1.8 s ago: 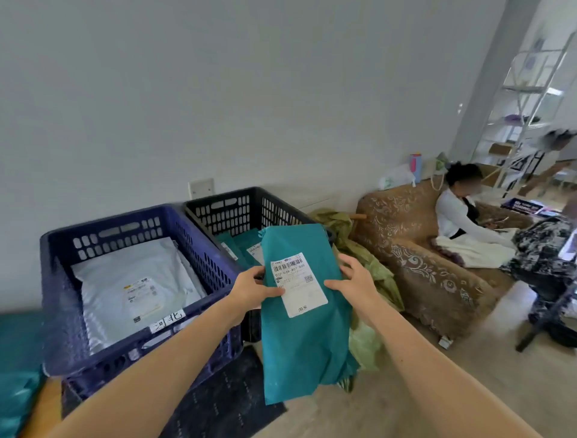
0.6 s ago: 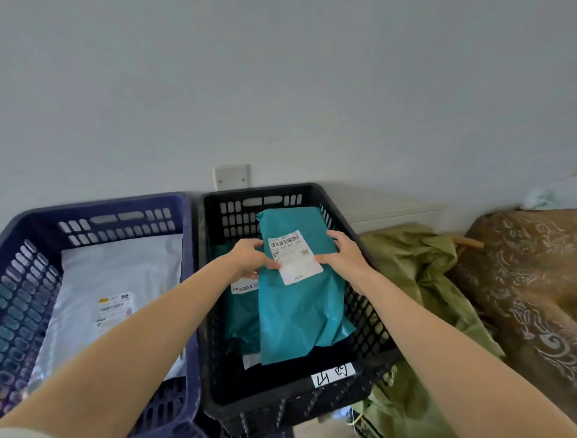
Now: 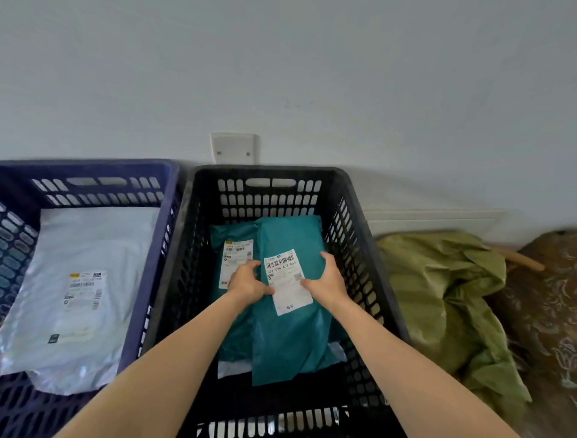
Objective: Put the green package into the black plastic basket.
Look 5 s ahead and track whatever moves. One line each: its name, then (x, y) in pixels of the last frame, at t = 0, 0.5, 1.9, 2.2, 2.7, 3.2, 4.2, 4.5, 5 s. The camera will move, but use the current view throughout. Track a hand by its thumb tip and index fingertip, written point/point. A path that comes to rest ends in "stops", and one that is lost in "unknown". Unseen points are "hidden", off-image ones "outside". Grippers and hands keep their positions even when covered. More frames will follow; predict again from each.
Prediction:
green mailer package: (290, 298) (295, 291) (302, 294) (286, 294) (286, 294) hidden hidden hidden hidden
left hand: (275, 291)/(259, 263) (280, 287)/(264, 257) (263, 255)/(261, 230) (192, 223)/(194, 191) outside outside outside outside outside
right hand: (301, 280)/(320, 251) (308, 284)/(314, 255) (277, 251)/(284, 232) (228, 216)/(233, 196) outside outside outside outside outside/(6, 300)

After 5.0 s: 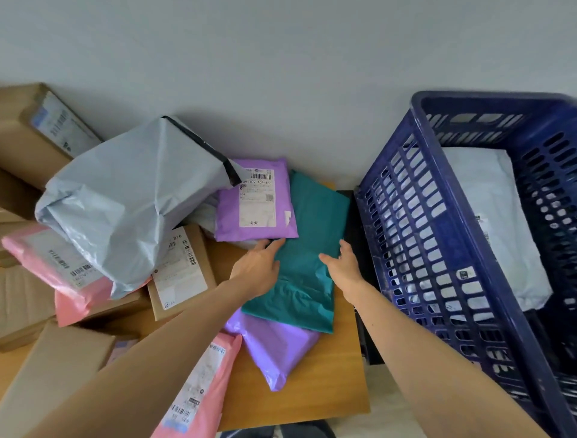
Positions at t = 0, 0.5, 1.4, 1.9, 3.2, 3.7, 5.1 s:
green mailer package: (302, 253) (302, 258) (321, 311) (323, 356) outside outside outside
left hand: (276, 259)/(281, 235) (281, 247)/(281, 229) (301, 286)/(278, 269) (304, 329)/(288, 311) outside/(126, 388) (52, 382)/(15, 303) outside
right hand: (320, 255)/(340, 239) (329, 255)/(341, 244) (352, 299)/(357, 283) (363, 337)/(371, 298) (118, 371)/(154, 318) (149, 403)/(158, 349) outside/(140, 351)

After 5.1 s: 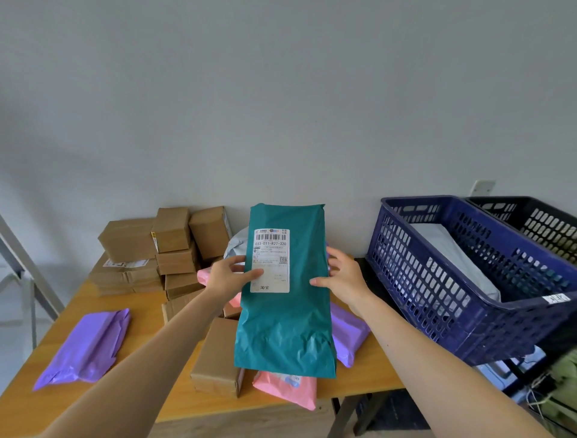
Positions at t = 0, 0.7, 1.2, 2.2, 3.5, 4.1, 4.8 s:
green mailer package: (286, 289) (341, 264) (557, 310) outside (545, 252) (518, 256) (519, 257)
left hand: (263, 269)/(250, 257) (314, 241)/(302, 229) (484, 274)/(467, 255) outside (513, 245)/(500, 241) (507, 259)/(477, 240) (509, 256)/(496, 241)
right hand: (310, 283)/(319, 247) (361, 265)/(381, 235) (552, 308)/(575, 273) outside (532, 254)/(519, 243) (510, 260)/(496, 249) (509, 260)/(499, 247)

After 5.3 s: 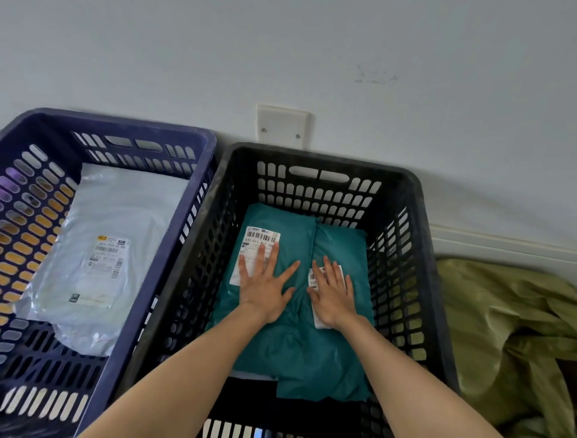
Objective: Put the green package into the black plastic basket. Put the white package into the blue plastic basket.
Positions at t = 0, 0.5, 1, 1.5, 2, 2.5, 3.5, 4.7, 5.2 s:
left hand: (296, 284)/(297, 255) (278, 277)/(284, 247) (117, 250)/(135, 199) outside outside outside outside outside outside
right hand: (310, 283)/(316, 258) (315, 271)/(325, 245) (193, 233)/(205, 204) outside outside outside outside outside outside

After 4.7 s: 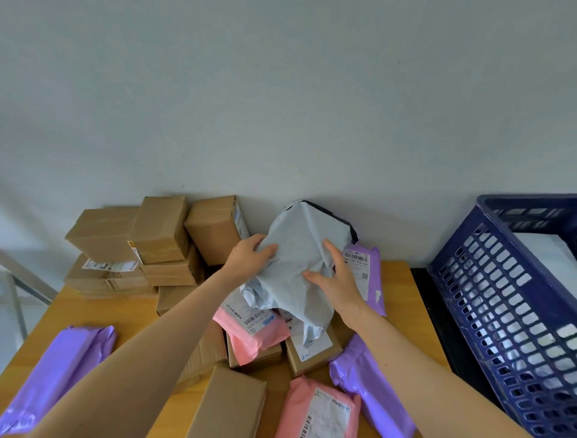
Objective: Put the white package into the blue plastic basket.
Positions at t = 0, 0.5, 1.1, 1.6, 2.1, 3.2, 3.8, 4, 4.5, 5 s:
bulky white-gray mailer package: (298, 262) (323, 292) (347, 344) (311, 370) (264, 381) (324, 409) (297, 353) (289, 357) (261, 352) (347, 409)
left hand: (276, 244)/(275, 242) (278, 243)/(289, 261) (237, 314)/(292, 332) outside/(271, 346) outside/(203, 332) outside/(280, 336) (242, 397)/(230, 323) (229, 406)/(225, 333) (185, 404)/(181, 336) outside/(283, 371)
right hand: (303, 270)/(322, 238) (385, 273)/(357, 276) (407, 402)/(401, 320) (368, 383)/(361, 337) (319, 396)/(362, 338) outside/(324, 334) (357, 406)/(397, 307) (352, 406)/(384, 315) (325, 429)/(345, 346) outside

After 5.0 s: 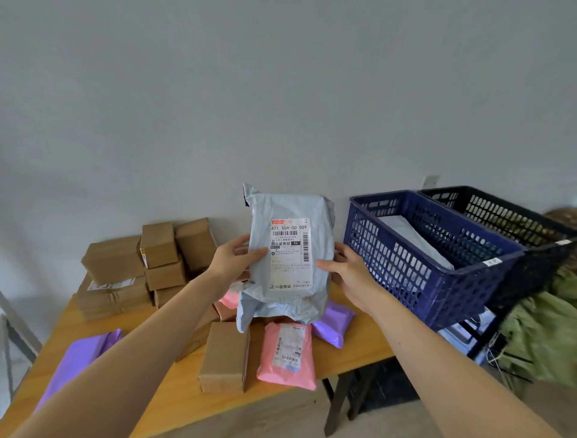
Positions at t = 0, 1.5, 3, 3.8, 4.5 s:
bulky white-gray mailer package: (287, 257) (524, 237) (454, 236) (445, 269) (443, 273)
left hand: (267, 249)/(259, 236) (503, 222)/(487, 212) (431, 226)/(429, 232) (428, 273)/(417, 272) (425, 265)/(416, 273)
right hand: (314, 265)/(321, 247) (555, 261)/(552, 238) (466, 224)/(471, 222) (450, 253)/(454, 254) (467, 262)/(461, 257)

